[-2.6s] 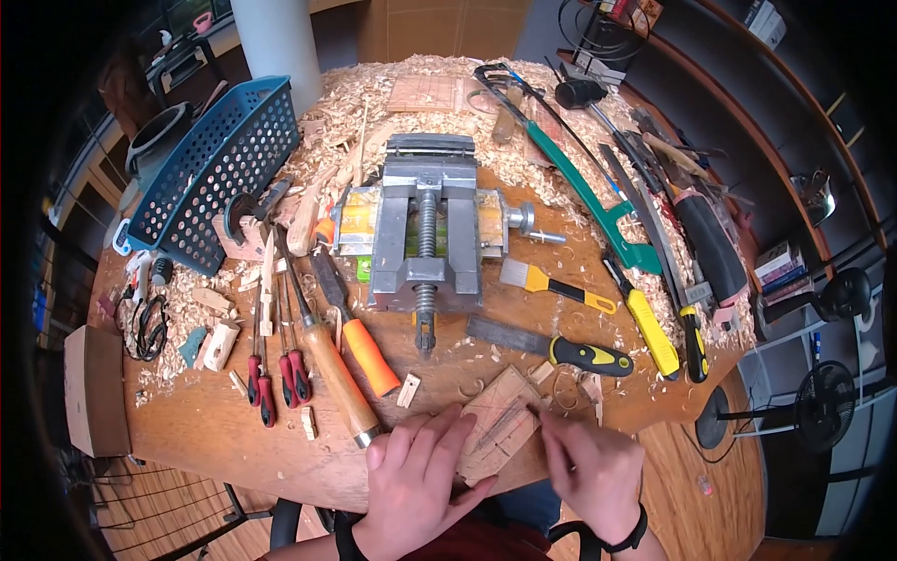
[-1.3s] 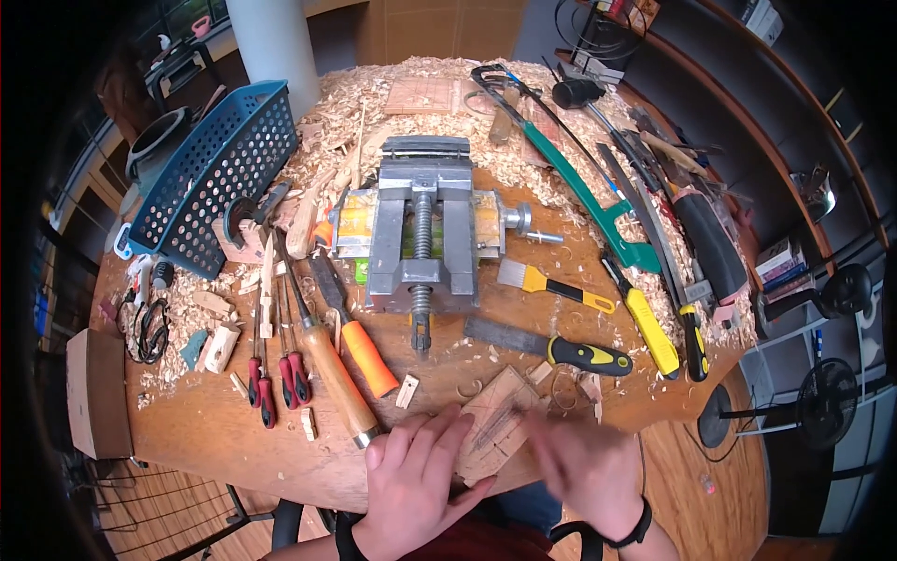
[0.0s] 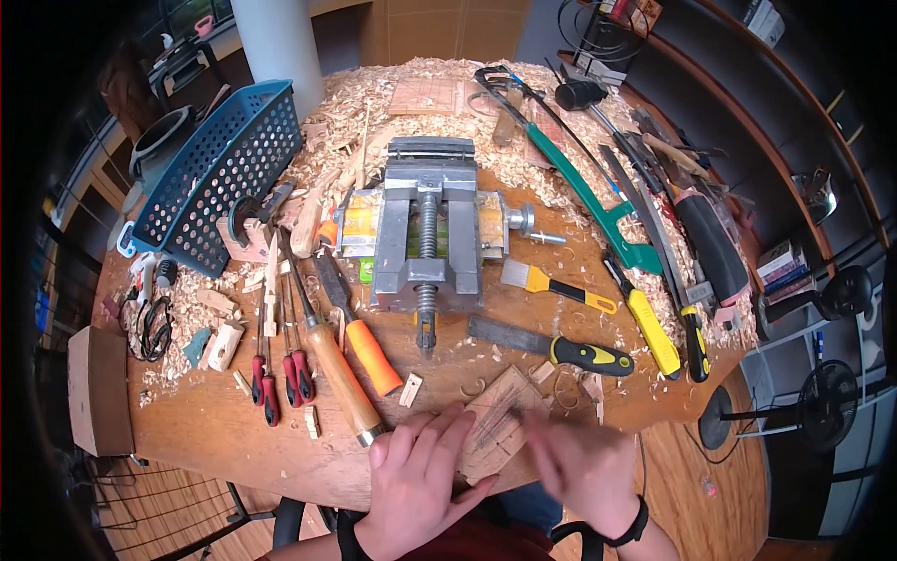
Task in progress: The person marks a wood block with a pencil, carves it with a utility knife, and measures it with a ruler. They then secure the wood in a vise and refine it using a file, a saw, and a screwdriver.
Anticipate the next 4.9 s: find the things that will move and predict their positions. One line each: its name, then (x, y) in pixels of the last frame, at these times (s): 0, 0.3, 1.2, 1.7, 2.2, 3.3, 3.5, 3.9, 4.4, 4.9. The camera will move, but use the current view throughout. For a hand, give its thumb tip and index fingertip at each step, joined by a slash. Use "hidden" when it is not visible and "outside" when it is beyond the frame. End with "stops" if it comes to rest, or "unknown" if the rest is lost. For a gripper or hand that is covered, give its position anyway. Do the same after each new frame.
black pencil: (540, 438) (508, 456) (537, 436) (529, 465) (541, 442) (602, 429) (601, 437) (573, 459) (594, 442) (583, 418)
small carved wooden dagger: (271, 282) (271, 282) (271, 282) (271, 282) (271, 282) (264, 281) (261, 274) (348, 363) (506, 424) (520, 434)
left hand: (487, 478)/(464, 417) (486, 478)/(463, 417) (486, 479)/(460, 412) (486, 480)/(460, 412) (488, 479)/(462, 411) (278, 329)/(258, 320) (257, 323)/(244, 320) (364, 442)/(351, 417) (482, 487)/(470, 442) (502, 491)/(479, 467)
right hand: (539, 437)/(535, 423) (531, 442)/(527, 430) (539, 437)/(539, 419) (522, 454)/(522, 444) (522, 460)/(517, 449) (625, 429)/(589, 417) (623, 433)/(583, 427) (612, 474)/(558, 463) (555, 468)/(568, 438) (525, 447)/(567, 409)

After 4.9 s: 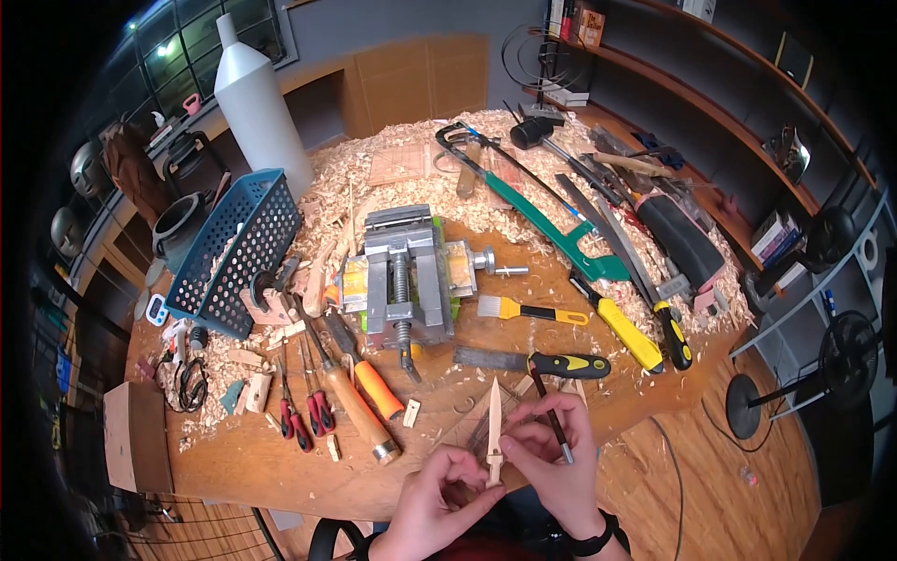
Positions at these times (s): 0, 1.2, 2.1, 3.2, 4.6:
black pencil: (551, 414) (539, 410) (529, 451) (522, 456) (466, 509)
small carved wooden dagger: (495, 432) (477, 426) (395, 484) (415, 443) (429, 419)
left hand: (494, 488)/(469, 467) (475, 484)/(456, 454) (459, 492)/(443, 478) (441, 478)/(437, 443) (445, 469)/(459, 448)
right hand: (504, 444)/(535, 407) (486, 447)/(522, 408) (471, 489)/(506, 456) (468, 494)/(498, 457) (457, 525)/(458, 521)

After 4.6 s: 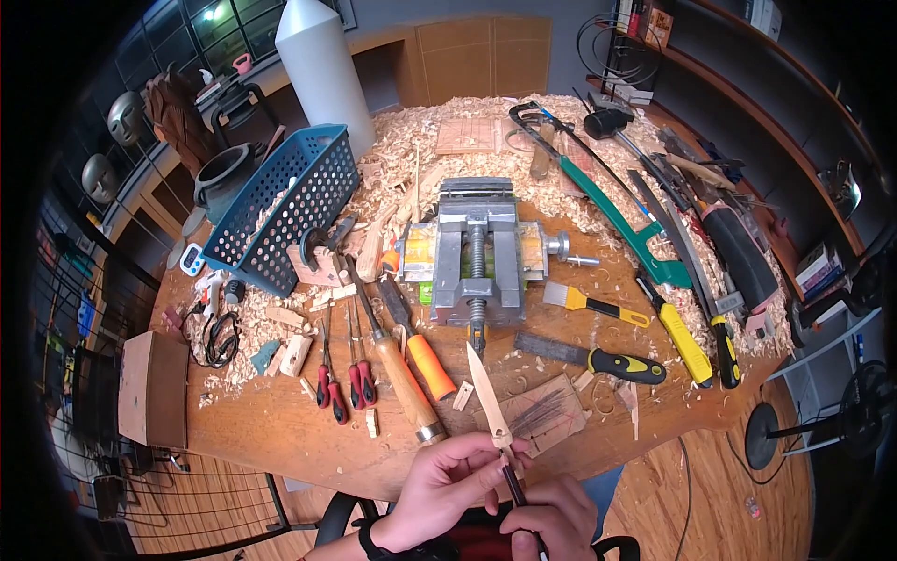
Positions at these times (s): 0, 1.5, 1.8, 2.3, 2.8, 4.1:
black pencil: (521, 508) (549, 463) (555, 458) (596, 429) (611, 424) hidden
small carved wooden dagger: (491, 407) (539, 415) (540, 413) (542, 426) stops
left hand: (498, 461)/(515, 440) (498, 450)/(499, 428) (490, 441)/(492, 424) (496, 435)/(498, 423) (501, 455)/(494, 427) (495, 447)/(497, 430)
right hand: (511, 525)/(510, 520) (544, 476)/(540, 458) (552, 464)/(548, 441) (629, 464)/(584, 420) (616, 446)/(594, 439) (717, 374)/(737, 351)

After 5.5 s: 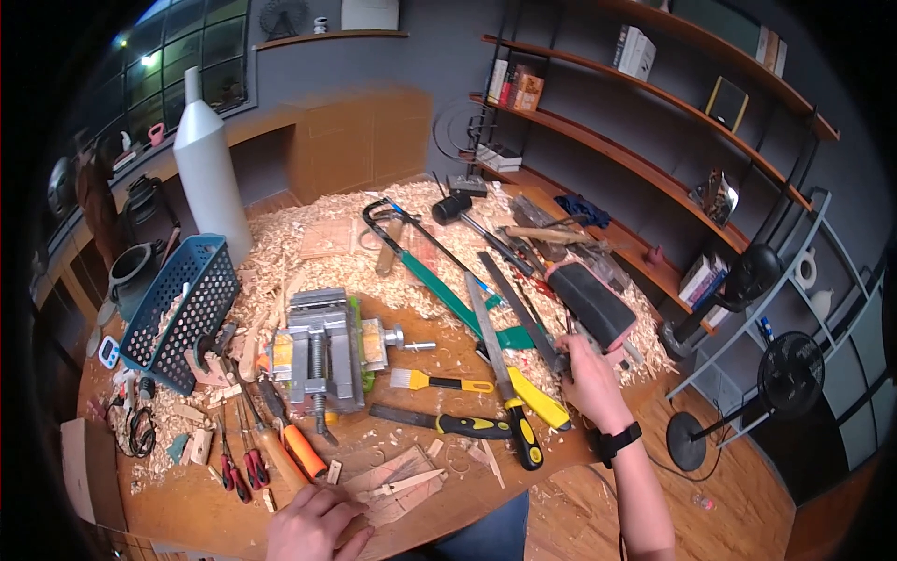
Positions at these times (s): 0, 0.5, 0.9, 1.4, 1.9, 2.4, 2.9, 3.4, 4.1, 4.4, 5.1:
steel try square ruler: (521, 311) (557, 293) (561, 343) (473, 480) (430, 490) (404, 489) (399, 491) (391, 487) stops
left hand: (369, 533)/(360, 515) (357, 541)/(349, 521) (327, 526)/(309, 479) (334, 478)/(337, 449) (377, 534)/(362, 492) (382, 536)/(380, 495) (368, 541)/(393, 506) (348, 514)/(363, 492) (348, 525)/(385, 504) (356, 535)/(386, 508) (348, 536)/(377, 505)
right hand: (574, 370)/(566, 344) (625, 332)/(634, 304) (663, 429)/(676, 391) (564, 533)/(566, 514) outside outside outside outside outside outside outside

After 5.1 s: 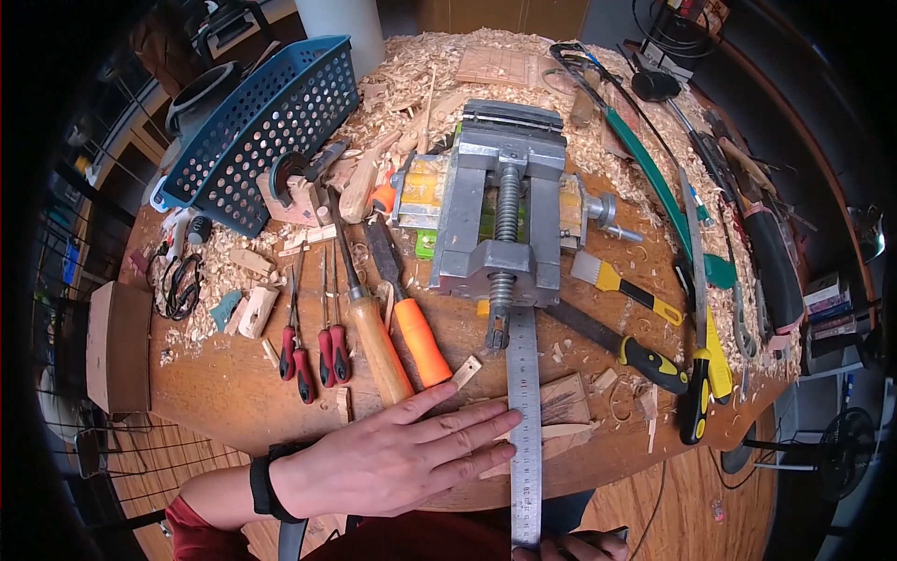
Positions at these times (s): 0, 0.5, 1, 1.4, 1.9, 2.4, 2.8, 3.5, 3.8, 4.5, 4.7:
small carved wooden dagger: (555, 431) (555, 431) (555, 431) (555, 431) (555, 431) (555, 431) (555, 431) (558, 409) stops
steel try square ruler: (526, 428) (526, 428) (581, 433) (794, 355) (743, 275) stops
yellow utility knife: (716, 351) (716, 351) (716, 351) (716, 351) (716, 351) (713, 335) (739, 342) (543, 448) (534, 458) stops
left hand: (452, 484)/(511, 451) (447, 471)/(514, 443) (445, 457)/(490, 430) (463, 458)/(484, 435) (476, 453)/(494, 437) (492, 451)/(491, 433) (487, 446)/(486, 427) (484, 442)/(494, 422) (482, 445)/(497, 421) stops
right hand: (532, 556)/(529, 556) (526, 558)/(540, 555) (587, 560)/outside (780, 444)/(791, 427) (757, 363)/(765, 311) (709, 350)/(721, 333) (747, 367)/(751, 347) (549, 498)/(564, 445) (540, 506)/(549, 451) stops

